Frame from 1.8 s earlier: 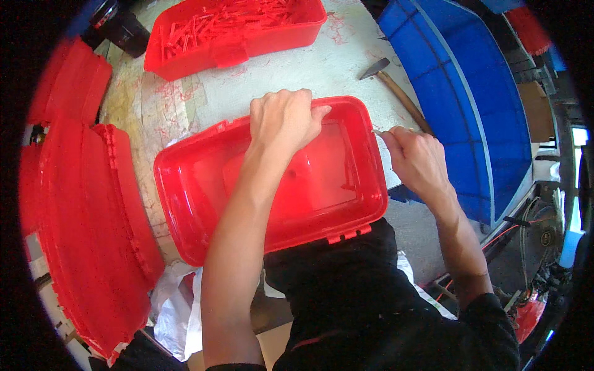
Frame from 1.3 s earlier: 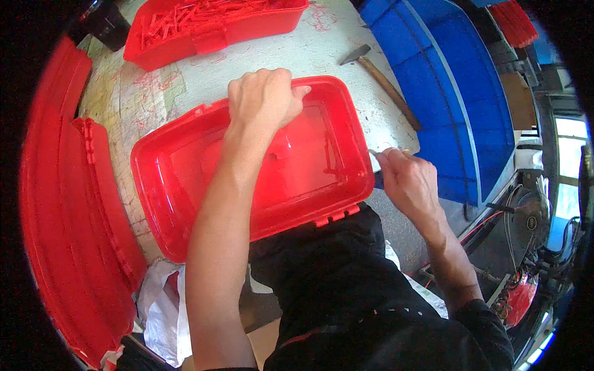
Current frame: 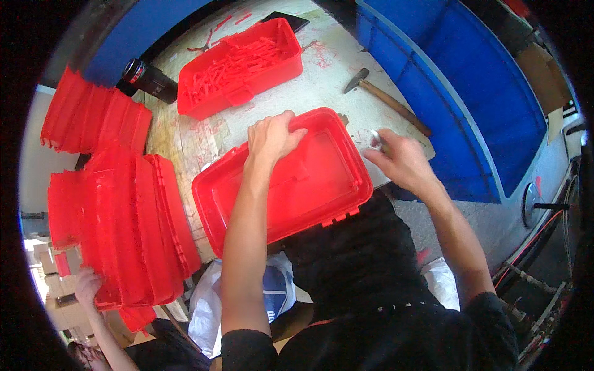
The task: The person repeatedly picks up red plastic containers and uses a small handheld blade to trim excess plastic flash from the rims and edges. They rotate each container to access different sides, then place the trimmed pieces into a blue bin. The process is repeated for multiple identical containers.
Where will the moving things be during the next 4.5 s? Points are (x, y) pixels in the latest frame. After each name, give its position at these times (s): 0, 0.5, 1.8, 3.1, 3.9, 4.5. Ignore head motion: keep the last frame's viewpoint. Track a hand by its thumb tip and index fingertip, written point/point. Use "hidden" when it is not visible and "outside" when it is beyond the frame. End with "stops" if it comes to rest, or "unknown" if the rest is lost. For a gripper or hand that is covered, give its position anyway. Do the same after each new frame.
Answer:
red plastic toolbox lid: (284, 181) (292, 183) (273, 188) (280, 194) (295, 188) (296, 188)
small yellow-handled trimming knife: (376, 141) (372, 122) (361, 175) (361, 249) (345, 144) (355, 170)
left hand: (303, 132)/(290, 121) (305, 131)/(292, 123) (290, 140)/(268, 137) (297, 137)/(269, 130) (293, 138)/(278, 131) (294, 138)/(278, 128)
right hand: (368, 150)/(380, 148) (369, 127)/(381, 129) (365, 177)/(359, 188) (368, 251)/(368, 251) (369, 143)/(381, 150) (377, 169)/(387, 178)

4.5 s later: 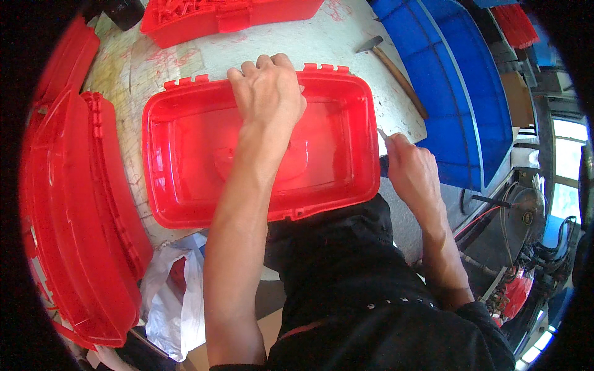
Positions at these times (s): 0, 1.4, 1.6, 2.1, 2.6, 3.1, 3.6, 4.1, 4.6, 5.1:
red plastic toolbox lid: (265, 148) (244, 146) (238, 142) (264, 105) (263, 80) (263, 80) (263, 80) (263, 80) (265, 113) (272, 132)
small yellow-handled trimming knife: (384, 137) hidden (354, 169) (404, 76) (387, 104) stops
red plastic carry handle: hidden hidden hidden hidden hidden hidden (185, 299) (287, 259) (353, 113) (369, 66)
left hand: (292, 86)/(274, 70) (273, 95)/(257, 72) (272, 91)/(258, 73) (271, 55)/(268, 40) (187, 290)/(185, 286) (199, 260)/(196, 266) (174, 302)/(174, 302) (282, 232)/(285, 215) (223, 78)/(203, 89) (184, 100)/(166, 99)
right hand: (390, 140)/(395, 151) (398, 180)/(400, 170) (356, 176)/(356, 168) (395, 96)/(394, 83) (432, 113)/(428, 118) (384, 190)/(378, 181) (299, 259)/(289, 252) (314, 274)/(297, 246) (352, 123)/(344, 115) (374, 80)/(350, 87)

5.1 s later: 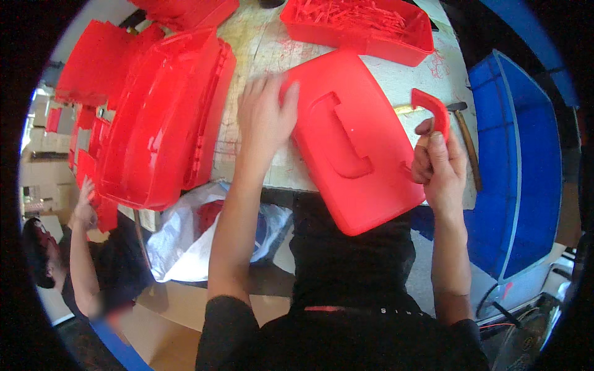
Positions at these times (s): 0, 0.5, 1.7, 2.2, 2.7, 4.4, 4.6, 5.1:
red plastic toolbox lid: (351, 144) (361, 145) (367, 146) (366, 141) (365, 139) (359, 146) (363, 152) (360, 182)
red plastic carry handle: (436, 116) (427, 225) (401, 135) (396, 136) (401, 136) (387, 126) (394, 137) (379, 168)
left hand: (298, 85)/(284, 77) (337, 69)/(316, 60) (354, 150)/(323, 112) (366, 165)/(363, 131) (370, 159)/(363, 129) (340, 63)/(332, 57) (369, 57)/(352, 63) (382, 85)/(363, 93)
right hand: (435, 128)/(418, 128) (431, 223)/(419, 223) (412, 109)/(402, 121) (388, 120)/(386, 130) (393, 116)/(392, 124) (387, 113)/(391, 105) (391, 121)/(396, 113) (361, 154)/(360, 142)

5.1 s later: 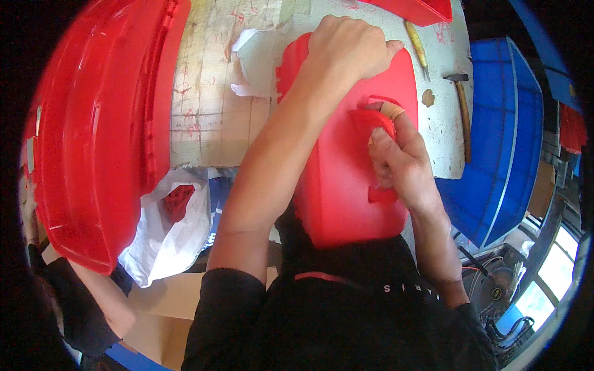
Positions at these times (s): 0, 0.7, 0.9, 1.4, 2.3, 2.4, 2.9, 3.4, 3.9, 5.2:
red plastic toolbox lid: (351, 148) (352, 150) (356, 155) (354, 151) (349, 145) (347, 145) (341, 122) (365, 138) (350, 135) (302, 160)
small yellow-handled trimming knife: (417, 46) (417, 46) (417, 46) (417, 46) (417, 46) (417, 46) (417, 46) (463, 146) (449, 196) (410, 205)
red plastic carry handle: (381, 139) (395, 150) (398, 157) (392, 152) (367, 143) (363, 142) (388, 132) (377, 111) (378, 122) (362, 196)
left hand: (395, 45)/(364, 48) (399, 53)/(368, 54) (407, 60)/(373, 59) (403, 61)/(375, 63) (252, 164)/(253, 163) (256, 179)/(274, 173) (269, 201)/(268, 163) (347, 249)/(350, 241) (402, 95)/(400, 88) (304, 209)/(315, 162)
right hand: (374, 133)/(368, 113) (401, 138)/(399, 117) (407, 145)/(406, 126) (391, 127)/(390, 119) (412, 109)/(417, 94) (404, 124)/(402, 115) (423, 74)/(429, 66) (464, 155)/(468, 148) (441, 179)/(454, 174) (401, 205)/(403, 202)

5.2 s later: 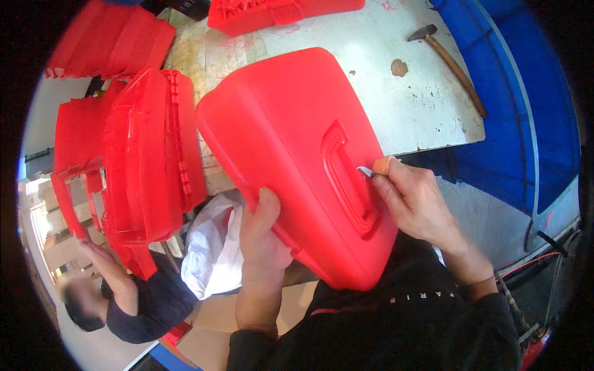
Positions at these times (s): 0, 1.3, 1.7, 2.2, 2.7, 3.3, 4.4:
red plastic toolbox lid: (297, 167) (299, 166) (298, 165) (292, 164) (138, 117) (551, 77) hidden
small yellow-handled trimming knife: (369, 173) (370, 171) (373, 179) (362, 166) (405, 135) (394, 86) (394, 86)
red plastic carry handle: (339, 181) (345, 181) (346, 184) (329, 182) (208, 153) hidden hidden
red plastic toolbox lid: hidden hidden hidden hidden hidden (122, 168) (132, 181)
left hand: (252, 190)/(273, 159) (255, 196)/(274, 160) (254, 199)/(274, 164) (257, 204)/(274, 170) (101, 277)/(66, 221) (132, 121)/(117, 121) (367, 210)/(363, 210)
right hand: (376, 178)/(380, 176) (378, 178)/(378, 170) (381, 187)/(382, 177) (360, 186)/(371, 157) (403, 150)/(405, 136) (417, 168)/(416, 155) (483, 122)/(483, 113)

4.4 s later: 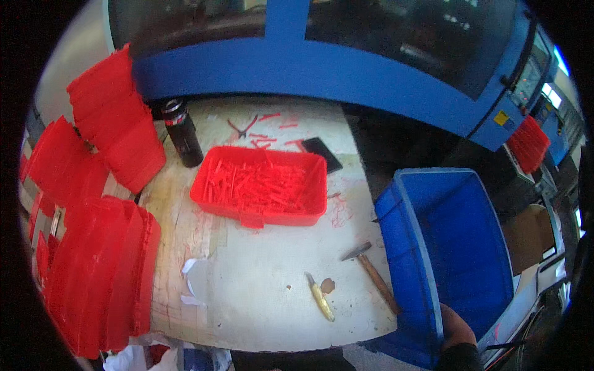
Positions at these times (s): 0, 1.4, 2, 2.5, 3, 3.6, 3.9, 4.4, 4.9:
small yellow-handled trimming knife: (320, 298) (315, 280) (328, 329) (344, 285) (359, 287) stops
red plastic toolbox lid: (88, 274) (240, 308) (245, 327) (226, 302) (234, 309) (256, 316) (256, 316) (256, 316) (264, 310)
thin red plastic strip: hidden hidden hidden hidden hidden (286, 303) (277, 349) (310, 346) (323, 331)
left hand: outside outside/(240, 359) (279, 279)/(271, 258) (207, 232)/(196, 215) (195, 325)/(185, 299) (240, 343)/(243, 330) (253, 328)/(274, 341) (295, 355)/(316, 360) (225, 250)/(220, 231)
right hand: (408, 299)/(409, 290) (325, 296)/(327, 287) (331, 332)/(326, 334) (352, 281)/(350, 268) (306, 195)/(300, 195) (314, 296)/(310, 288) (286, 366)/(278, 346) (326, 351)/(311, 338) (332, 330)/(317, 332)

